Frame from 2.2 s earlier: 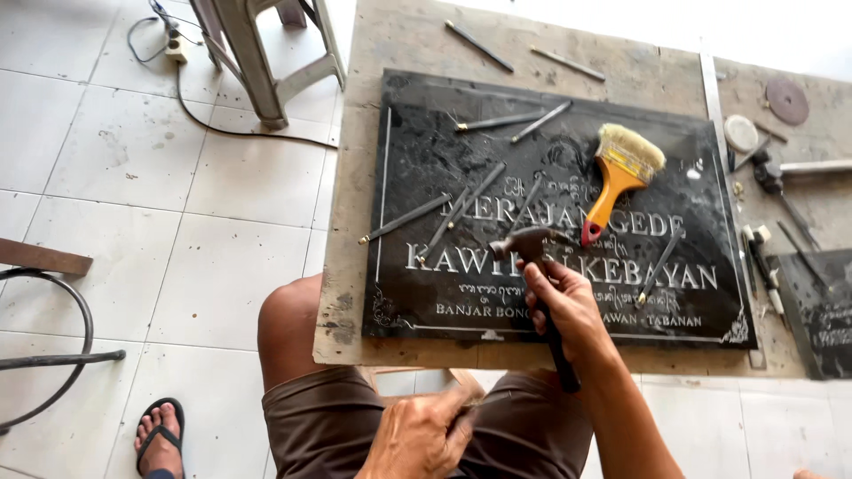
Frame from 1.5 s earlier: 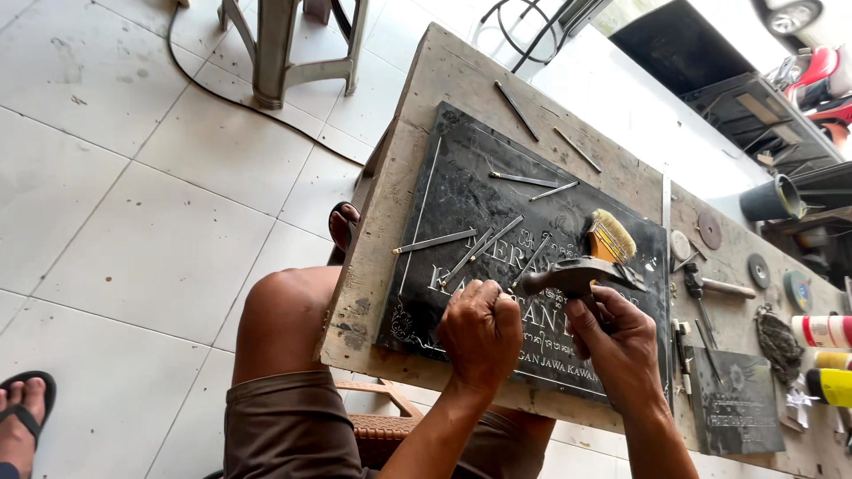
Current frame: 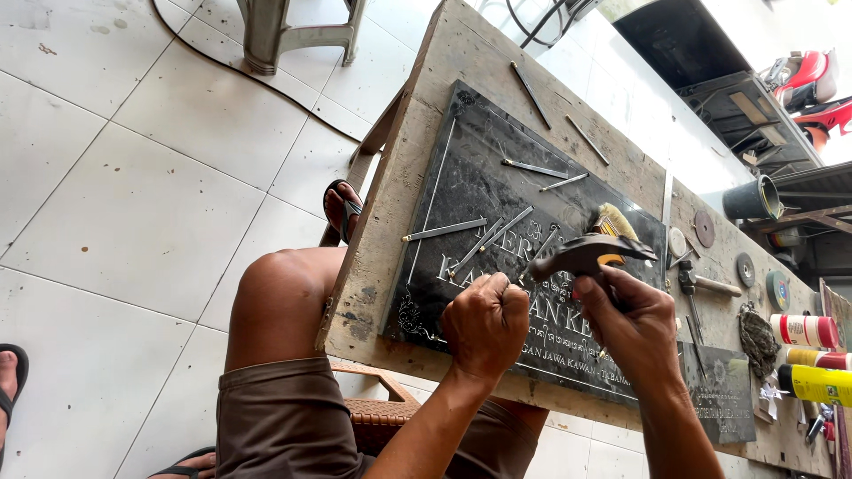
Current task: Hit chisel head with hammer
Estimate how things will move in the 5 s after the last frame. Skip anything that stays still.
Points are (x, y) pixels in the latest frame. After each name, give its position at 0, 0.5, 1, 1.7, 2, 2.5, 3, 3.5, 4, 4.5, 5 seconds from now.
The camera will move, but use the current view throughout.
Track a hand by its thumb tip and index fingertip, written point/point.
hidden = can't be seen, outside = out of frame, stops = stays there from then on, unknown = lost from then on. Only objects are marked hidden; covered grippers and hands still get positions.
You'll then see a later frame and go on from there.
claw hammer with dark handle: (594, 273) (604, 300) (507, 383) (442, 354) (424, 351) (447, 360) (579, 368) (560, 330) (577, 293) (573, 270) (587, 315)
thin steel chisel: (514, 282) (496, 319) (477, 358) (387, 320) (378, 321) (415, 346) (328, 270) (420, 293) (454, 288) (461, 286) (476, 307)
left hand: (510, 289)/(500, 311) (523, 308)/(507, 333) (507, 354)/(480, 355) (423, 314)/(402, 347) (407, 313)/(386, 340) (456, 338)/(426, 364) (357, 279)/(351, 247) (438, 315)/(430, 297) (456, 312)/(446, 286) (453, 314)/(450, 296) (457, 330)/(455, 317)
right hand: (575, 285)/(572, 279) (588, 311)/(581, 315) (565, 408)/(558, 370) (530, 318)/(532, 263) (547, 369)/(542, 306) (446, 373)/(443, 342) (539, 384)/(551, 394) (542, 355)/(552, 344) (561, 308)/(563, 305) (554, 286)/(552, 286) (564, 319)/(561, 313)

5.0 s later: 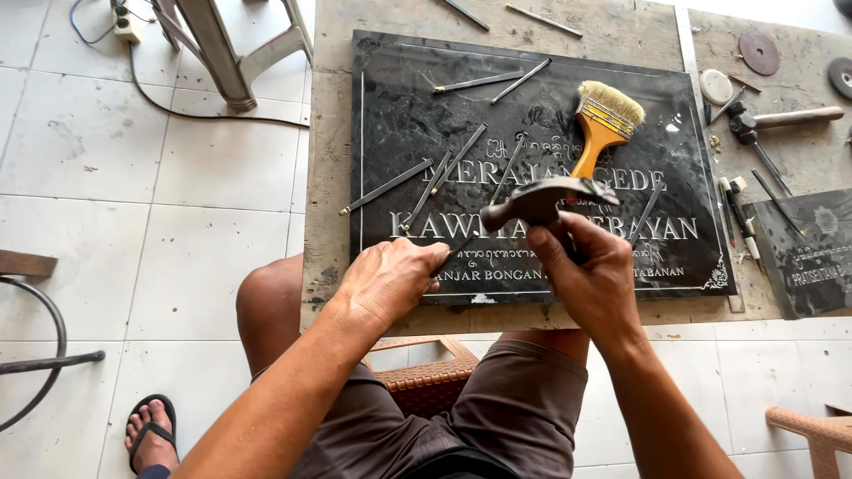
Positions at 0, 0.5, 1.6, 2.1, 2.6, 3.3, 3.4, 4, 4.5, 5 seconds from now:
claw hammer with dark handle: (554, 224) (587, 270) (386, 321) (387, 235) (439, 178) (541, 167) (550, 178) (561, 200) (537, 196) (570, 218)
thin steel chisel: (449, 255) (412, 234) hidden (374, 272) (403, 250) (421, 211) (419, 185) hidden hidden hidden
left hand: (437, 285)/(431, 273) (421, 271)/(420, 258) (386, 315)/(384, 312) (404, 284)/(389, 271) (419, 273)/(408, 267) (436, 267)/(432, 251) (436, 243)/(440, 215) (467, 247)/(465, 270) (450, 236)/(454, 260) (482, 249)/(473, 275)
right hand: (529, 237)/(528, 232) (567, 269)/(561, 265) (357, 349)/(361, 306) (350, 259)/(364, 223) (412, 199)/(425, 196) (517, 196)/(519, 199) (533, 196)/(531, 199) (547, 212)/(550, 227) (527, 217)/(528, 215) (557, 238)/(552, 231)

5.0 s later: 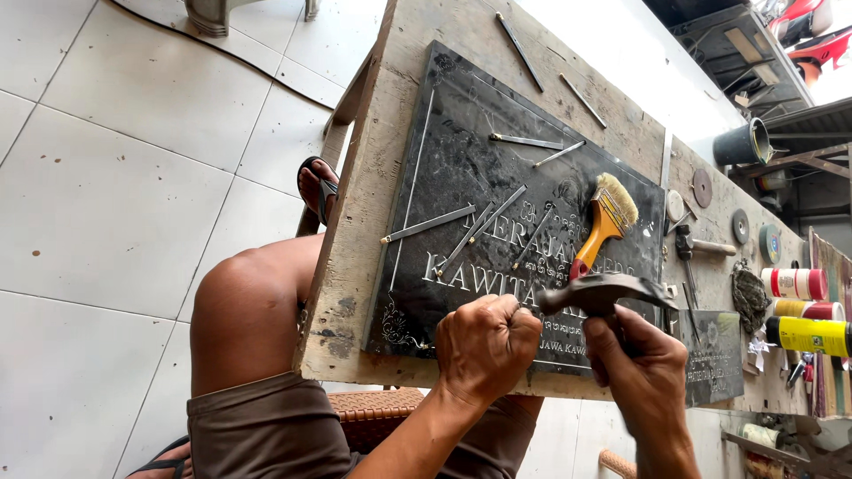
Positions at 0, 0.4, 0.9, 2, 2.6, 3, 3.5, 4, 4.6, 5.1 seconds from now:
claw hammer with dark handle: (606, 311) (611, 351) (607, 371) (539, 242) (512, 259) (498, 266) (464, 281) (484, 331) (450, 413) (485, 452)
thin steel chisel: hidden hidden hidden (391, 284) (395, 296) (381, 297) (353, 301) (354, 338) hidden hidden
left hand: (517, 316)/(497, 336) (528, 333)/(501, 354) (540, 381)/(523, 387) (414, 308)/(399, 299) (418, 313)/(403, 307) (407, 316)/(394, 308) (387, 321)/(372, 333) (385, 336)/(380, 320) (387, 349)/(393, 348) (384, 376)/(392, 385)
right hand: (589, 326)/(582, 316) (593, 355)/(590, 377) (599, 363)/(591, 383) (514, 256)/(529, 260) (495, 261)/(502, 258) (471, 272)/(500, 270) (437, 293)/(467, 286) (464, 357)/(483, 324) (455, 402)/(458, 392) (486, 443)/(481, 438)

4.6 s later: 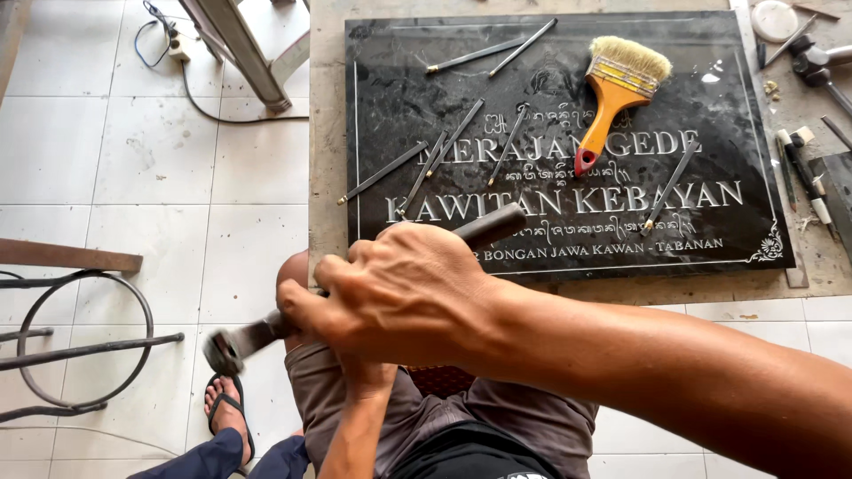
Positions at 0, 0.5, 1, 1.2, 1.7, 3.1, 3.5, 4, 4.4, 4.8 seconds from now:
claw hammer with dark handle: (319, 306) (366, 335) (507, 213) (507, 211) (502, 209) (332, 299) (355, 325) (440, 252) (452, 230) (408, 293)
thin steel chisel: hidden hidden hidden (268, 286) (330, 271) hidden hidden hidden (340, 271) hidden
left hand: (377, 292)/(379, 290) (374, 314)/(386, 320) (471, 357)/(486, 323) (317, 297)/(326, 276) (369, 269)/(356, 270) (378, 301)/(375, 308) (367, 307)/(363, 303) (431, 327)/(446, 314) (384, 272)/(361, 269) (379, 292)/(363, 286)
right hand: (321, 297)/(326, 289) (359, 326)/(364, 325) (486, 213)/(486, 213) (492, 214)/(491, 210) (486, 212)/(481, 203) (340, 287)/(340, 288) (358, 327)/(336, 311) (420, 277)/(416, 249) (429, 255)/(434, 221) (384, 309)/(381, 276)

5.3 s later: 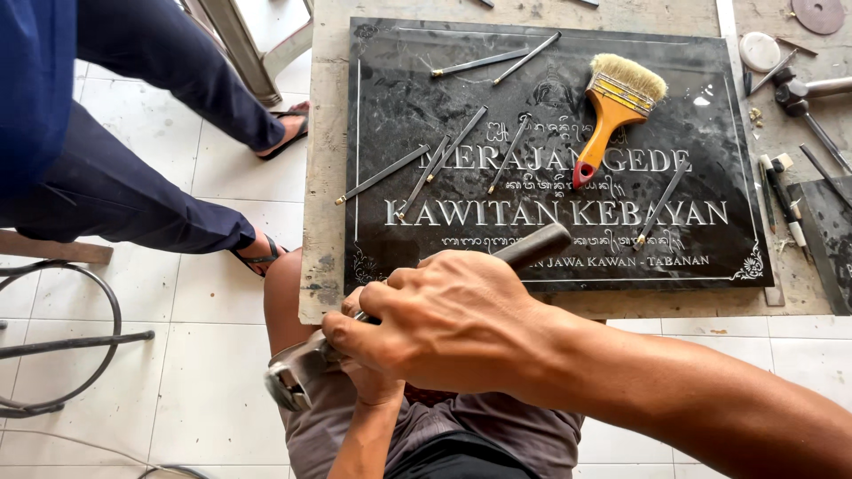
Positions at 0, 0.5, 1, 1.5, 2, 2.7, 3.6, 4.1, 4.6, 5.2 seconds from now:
claw hammer with dark handle: (373, 333) (347, 310) (337, 236) (371, 177) (517, 230) (563, 280) (507, 200) (418, 164) (344, 211) (488, 191)
thin steel chisel: hidden hidden (363, 284) (362, 239) (364, 248) (444, 258) (420, 241) (377, 240) (348, 268) (347, 245)
left hand: (377, 297)/(370, 297) (378, 295)/(364, 300) (380, 285)/(370, 281) (393, 268)/(379, 267) (377, 264)/(384, 259) (415, 279)/(416, 273) (404, 270)/(398, 258) (396, 265)/(383, 253) (378, 267)/(366, 275) (421, 344)/(424, 296)
right hand: (371, 335)/(347, 317) (347, 310)/(331, 292) (308, 255)/(337, 233) (345, 197)/(362, 172) (497, 249)/(494, 229) (543, 292)/(553, 278) (498, 223)/(502, 187) (399, 181)/(414, 168) (326, 232)/(363, 208) (471, 215)/(465, 202)

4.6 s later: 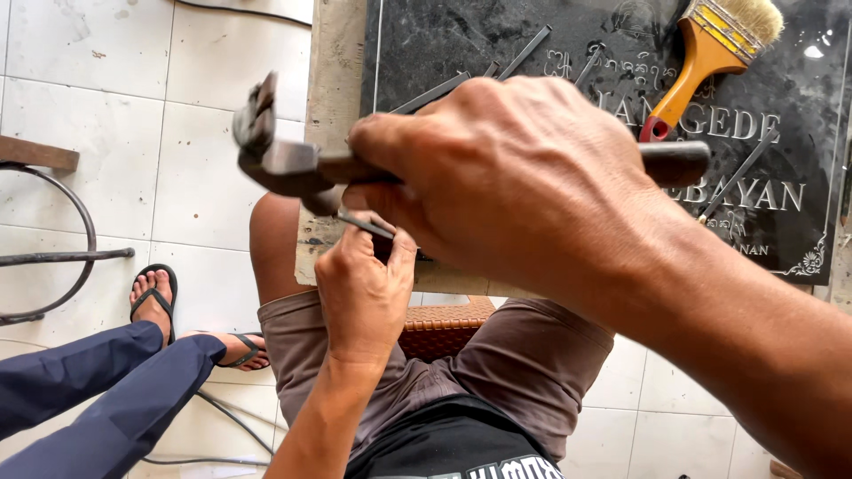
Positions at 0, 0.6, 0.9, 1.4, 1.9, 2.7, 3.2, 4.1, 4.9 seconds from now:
claw hammer with dark handle: (379, 165) (564, 149) (582, 191) (607, 182) (532, 131) (395, 177) (538, 160) (354, 162) (422, 108)
thin steel chisel: (366, 225) (366, 196) (366, 182) (438, 195) (424, 191) (375, 225) (315, 234) hidden (377, 196)
left hand: (402, 228)/(388, 236) (442, 315)/(451, 263) (403, 282)/(433, 256) (442, 224)/(438, 194) (434, 223)/(427, 211) (404, 228)/(389, 235) (370, 249)/(389, 234) (371, 232)/(362, 212) (406, 207)/(390, 203)
right hand: (353, 193)/(404, 162) (537, 180)/(527, 160) (565, 191)/(555, 184) (585, 200)/(583, 178) (513, 159)/(515, 123) (376, 203)/(399, 158) (503, 202)/(513, 162) (309, 176)/(373, 165) (379, 122)/(430, 120)

